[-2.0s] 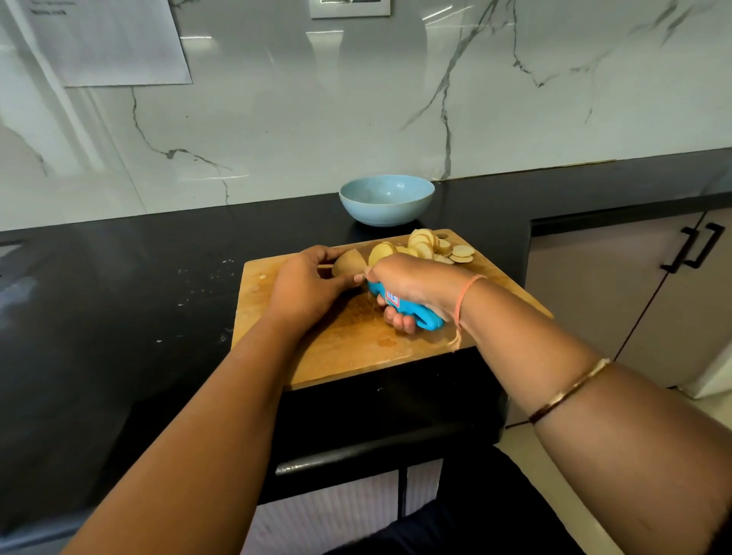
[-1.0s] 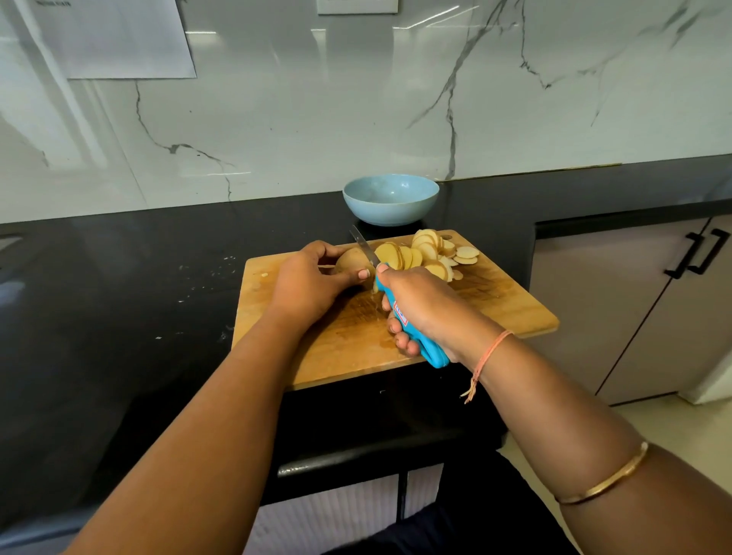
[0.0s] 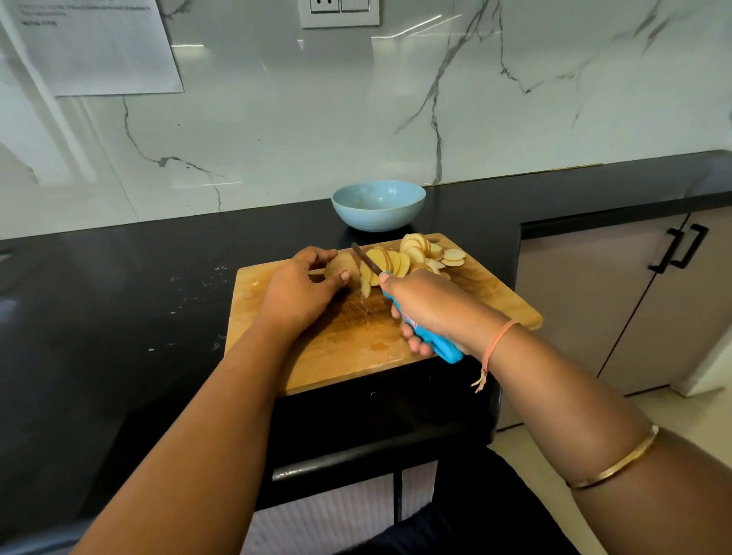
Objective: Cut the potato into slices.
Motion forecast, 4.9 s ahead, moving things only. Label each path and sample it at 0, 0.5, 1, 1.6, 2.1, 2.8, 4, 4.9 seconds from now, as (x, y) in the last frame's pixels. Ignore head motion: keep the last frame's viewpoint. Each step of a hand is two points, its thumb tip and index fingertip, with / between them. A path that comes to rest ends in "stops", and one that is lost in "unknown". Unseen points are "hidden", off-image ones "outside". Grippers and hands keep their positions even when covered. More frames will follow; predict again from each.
blue-handled knife: (393, 300) (381, 297) (374, 286) (387, 309) (385, 296) (376, 290) (395, 301) (375, 294)
right hand: (378, 275)/(395, 315) (365, 267)/(375, 313) (361, 271)/(373, 296) (377, 301)/(398, 326) (367, 268)/(384, 315) (364, 274)/(378, 305) (378, 273)/(392, 312) (363, 281)/(377, 308)

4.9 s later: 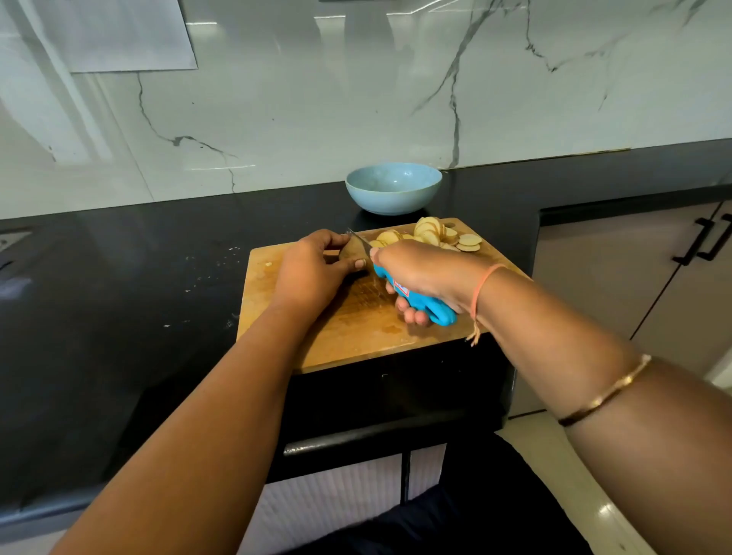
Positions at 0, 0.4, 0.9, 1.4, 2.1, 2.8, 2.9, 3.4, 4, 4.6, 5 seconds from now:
blue-handled knife: (388, 277) (380, 278) (418, 292) (393, 281) (392, 274) (401, 293) (418, 290) (405, 283) (395, 276) (391, 279) (377, 277)
potato: (353, 252) (354, 253) (348, 249) (358, 248) (356, 248) (344, 243) (344, 243) (341, 242) (350, 247) stops
left hand: (362, 257)/(350, 233) (365, 262)/(356, 239) (355, 250)/(344, 223) (357, 251)/(351, 220) (357, 253)/(349, 224) (345, 242)/(338, 223) (344, 243)/(339, 219) (347, 239)/(338, 222) (357, 254)/(346, 223) (360, 251)/(343, 231) (352, 249)/(342, 231)
right hand: (376, 264)/(390, 291) (373, 266)/(385, 284) (401, 276)/(429, 313) (377, 251)/(392, 297) (376, 263)/(391, 293) (387, 280)/(410, 303) (397, 279)/(424, 306) (385, 252)/(399, 301) (375, 246)/(389, 297) (372, 250)/(386, 298) (361, 246)/(374, 293)

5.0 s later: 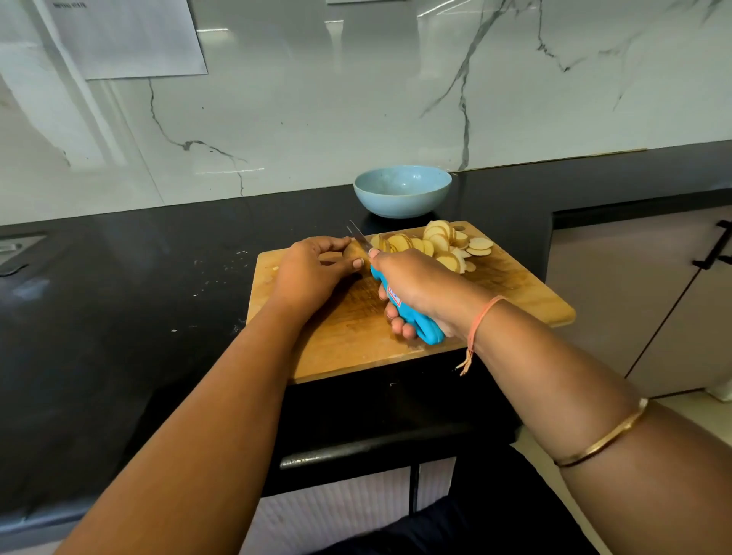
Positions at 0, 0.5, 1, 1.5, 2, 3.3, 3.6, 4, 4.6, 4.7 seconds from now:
blue-handled knife: (385, 283) (387, 278) (400, 291) (386, 289) (389, 292) (404, 301) (417, 300) (416, 272) (384, 265) (383, 270)
right hand: (369, 251)/(382, 299) (366, 261)/(386, 297) (384, 268)/(402, 309) (365, 259)/(380, 307) (364, 268)/(385, 308) (387, 283)/(410, 309) (390, 271)/(412, 316) (391, 271)/(397, 268) (373, 264)/(373, 223) (372, 267)/(371, 225)

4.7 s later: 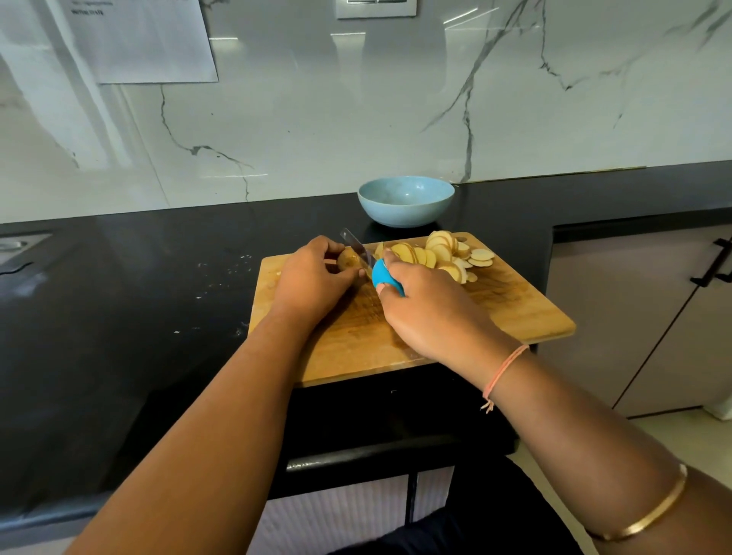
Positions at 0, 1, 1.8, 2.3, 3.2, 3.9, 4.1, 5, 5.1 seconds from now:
blue-handled knife: (387, 278) (371, 274) (359, 279) (366, 281) (363, 285) (365, 283) (366, 284) (368, 291) (372, 297)
left hand: (361, 262)/(344, 243) (361, 269)/(350, 253) (338, 231)/(338, 239) (352, 235)/(339, 244) (349, 244)/(342, 251) (357, 237)/(308, 243) (352, 249)/(306, 243) (364, 258)/(362, 250) (356, 252)/(350, 247)
right hand: (376, 275)/(376, 233) (367, 288)/(365, 284) (350, 287)/(354, 256) (360, 293)/(363, 253) (355, 298)/(361, 267) (354, 301)/(361, 271) (357, 303)/(360, 278) (359, 303)/(362, 294) (365, 309)/(368, 301)

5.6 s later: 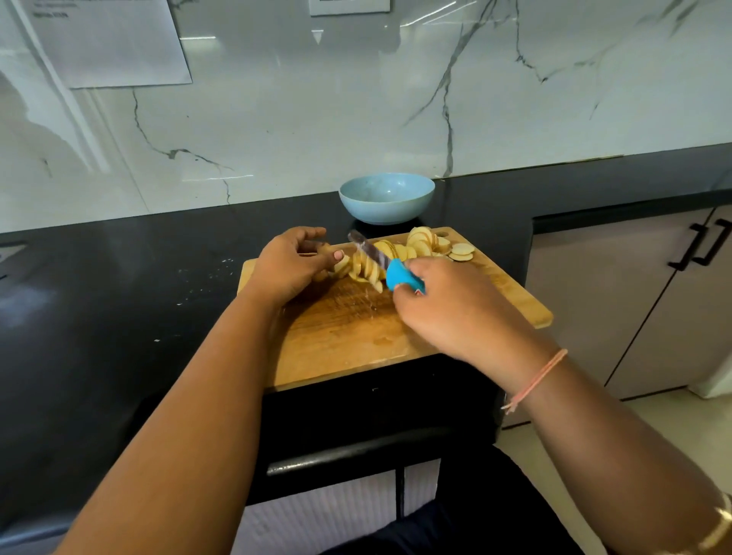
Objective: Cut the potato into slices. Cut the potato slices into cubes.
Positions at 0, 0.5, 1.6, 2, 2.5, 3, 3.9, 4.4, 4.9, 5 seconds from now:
blue-handled knife: (401, 277) (471, 232) (463, 238) (460, 239) (406, 252) (415, 253) (405, 268) (394, 301) (389, 294) (388, 294)
potato: (327, 252) (347, 258) (368, 254) (359, 243) (349, 268) (355, 270) (356, 283) (339, 279) stops
left hand: (340, 249)/(326, 228) (382, 271)/(357, 219) (377, 275)/(376, 225) (363, 243)/(360, 217) (345, 275)/(345, 259) (374, 274)/(369, 255) (357, 286)/(370, 278) (332, 278)/(344, 265) (349, 280)/(330, 227) (343, 278)/(328, 223)
right hand: (391, 281)/(388, 271) (466, 228)/(460, 227) (462, 233)/(453, 226) (457, 234)/(449, 227) (401, 248)/(394, 241) (411, 248)/(403, 255) (400, 269)/(398, 248) (384, 301)/(382, 263) (379, 295)/(379, 258) (378, 297)/(379, 259)

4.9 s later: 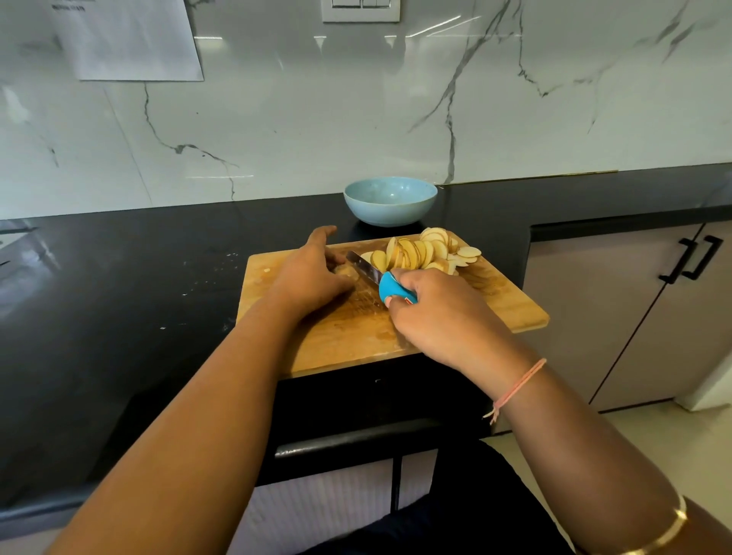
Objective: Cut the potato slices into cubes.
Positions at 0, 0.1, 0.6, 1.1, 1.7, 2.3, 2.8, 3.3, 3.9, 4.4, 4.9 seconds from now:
blue-handled knife: (393, 289) (393, 289) (396, 285) (388, 291) (367, 283) (372, 305) (387, 297) (378, 305) (380, 292) (366, 291) (361, 299)
left hand: (353, 276)/(336, 224) (347, 274)/(335, 221) (360, 274)/(337, 234) (348, 280)/(342, 258) (350, 278)/(351, 275) (349, 274)/(338, 257) (347, 275)/(334, 257) (348, 273)/(332, 253) (349, 274)/(334, 254) (339, 275)/(330, 254) (343, 272)/(327, 252)
right hand: (385, 289)/(385, 255) (384, 291)/(384, 256) (388, 286)/(386, 259) (382, 296)/(381, 276) (358, 292)/(360, 289) (364, 316)/(364, 303) (379, 298)/(377, 276) (376, 312)/(372, 292) (374, 298)/(374, 278) (357, 302)/(356, 287) (356, 313)/(352, 308)

